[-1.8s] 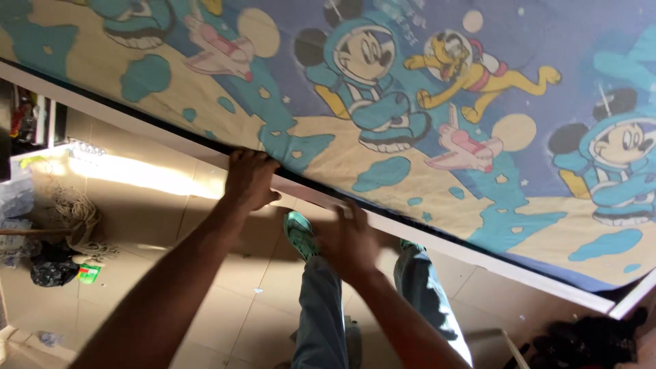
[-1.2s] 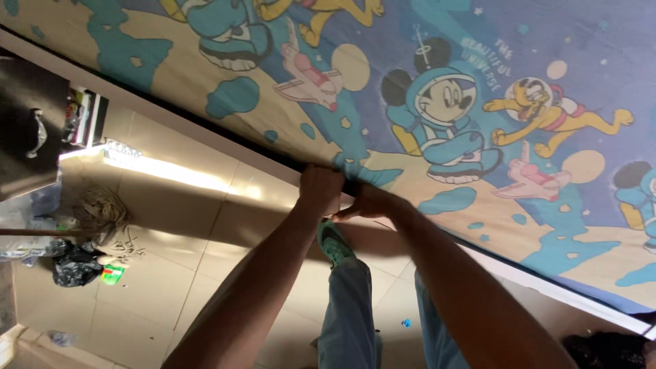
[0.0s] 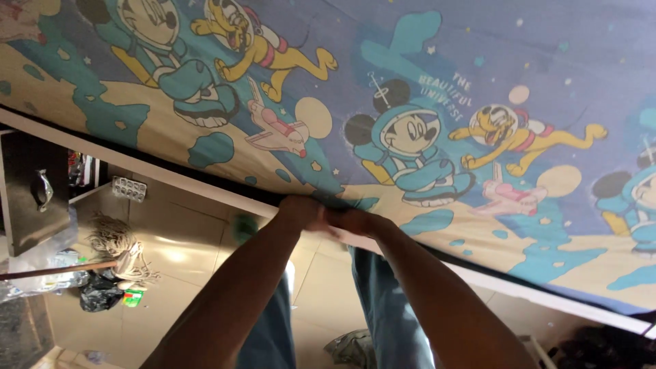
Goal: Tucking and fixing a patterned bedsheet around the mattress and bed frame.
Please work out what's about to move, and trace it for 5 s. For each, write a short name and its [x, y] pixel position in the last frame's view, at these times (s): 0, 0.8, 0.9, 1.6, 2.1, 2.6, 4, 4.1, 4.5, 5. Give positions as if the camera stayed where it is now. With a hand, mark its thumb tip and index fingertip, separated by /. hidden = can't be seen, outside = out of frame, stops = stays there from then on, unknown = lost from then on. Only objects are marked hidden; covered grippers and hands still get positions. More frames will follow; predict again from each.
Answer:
blue Mickey Mouse patterned bedsheet: [379, 113] [290, 112] [274, 113] [289, 112] [304, 98] [279, 85] [162, 41] [156, 30] [167, 29] [200, 17]
left hand: [333, 240]/[324, 216] [262, 216]/[261, 198] [247, 218]/[240, 190] [262, 224]/[266, 178] [257, 219]/[246, 195] [248, 206]/[234, 184] [88, 169]/[82, 133] [86, 166]/[81, 129] [87, 172]/[86, 127] [84, 177]/[92, 125]
right hand: [317, 223]/[315, 209] [322, 197]/[323, 203] [320, 197]/[328, 205] [250, 231]/[273, 207] [243, 229]/[246, 182] [239, 183]/[260, 188] [132, 186]/[149, 146] [128, 185]/[143, 147] [133, 173]/[151, 155] [140, 172]/[168, 165]

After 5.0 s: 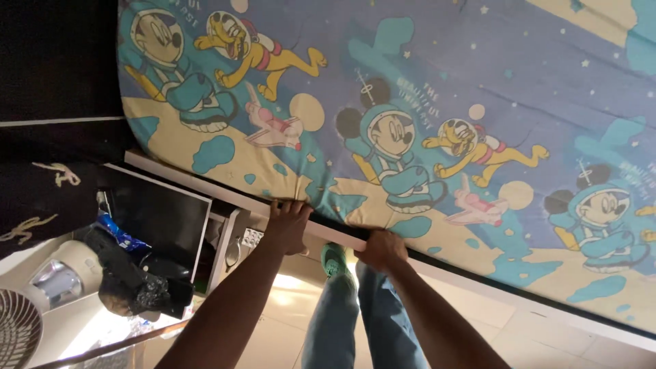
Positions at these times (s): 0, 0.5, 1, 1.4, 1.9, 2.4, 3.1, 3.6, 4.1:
blue Mickey Mouse patterned bedsheet: [415, 128] [410, 130] [391, 140] [382, 143] [381, 137] [370, 140] [355, 143] [338, 133] [310, 128]
left hand: [304, 254]/[308, 209] [305, 253]/[308, 210] [305, 251]/[306, 207] [306, 248]/[304, 211] [307, 241]/[307, 210] [243, 190]/[233, 188] [248, 206]/[226, 195] [150, 135]/[139, 133] [141, 120]/[142, 117]
right hand: [356, 251]/[368, 242] [356, 252]/[367, 242] [337, 257]/[349, 229] [322, 259]/[343, 231] [300, 249]/[305, 215] [299, 241]/[313, 222] [250, 235]/[272, 210] [234, 216]/[253, 187] [184, 187]/[200, 175]

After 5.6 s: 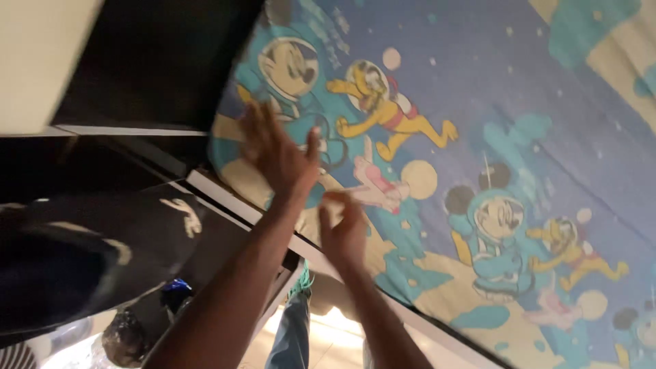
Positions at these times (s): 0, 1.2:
blue Mickey Mouse patterned bedsheet: [461, 164] [459, 69]
left hand: [315, 125]/[263, 101] [275, 88]/[250, 94]
right hand: [323, 208]/[330, 195] [272, 44]/outside

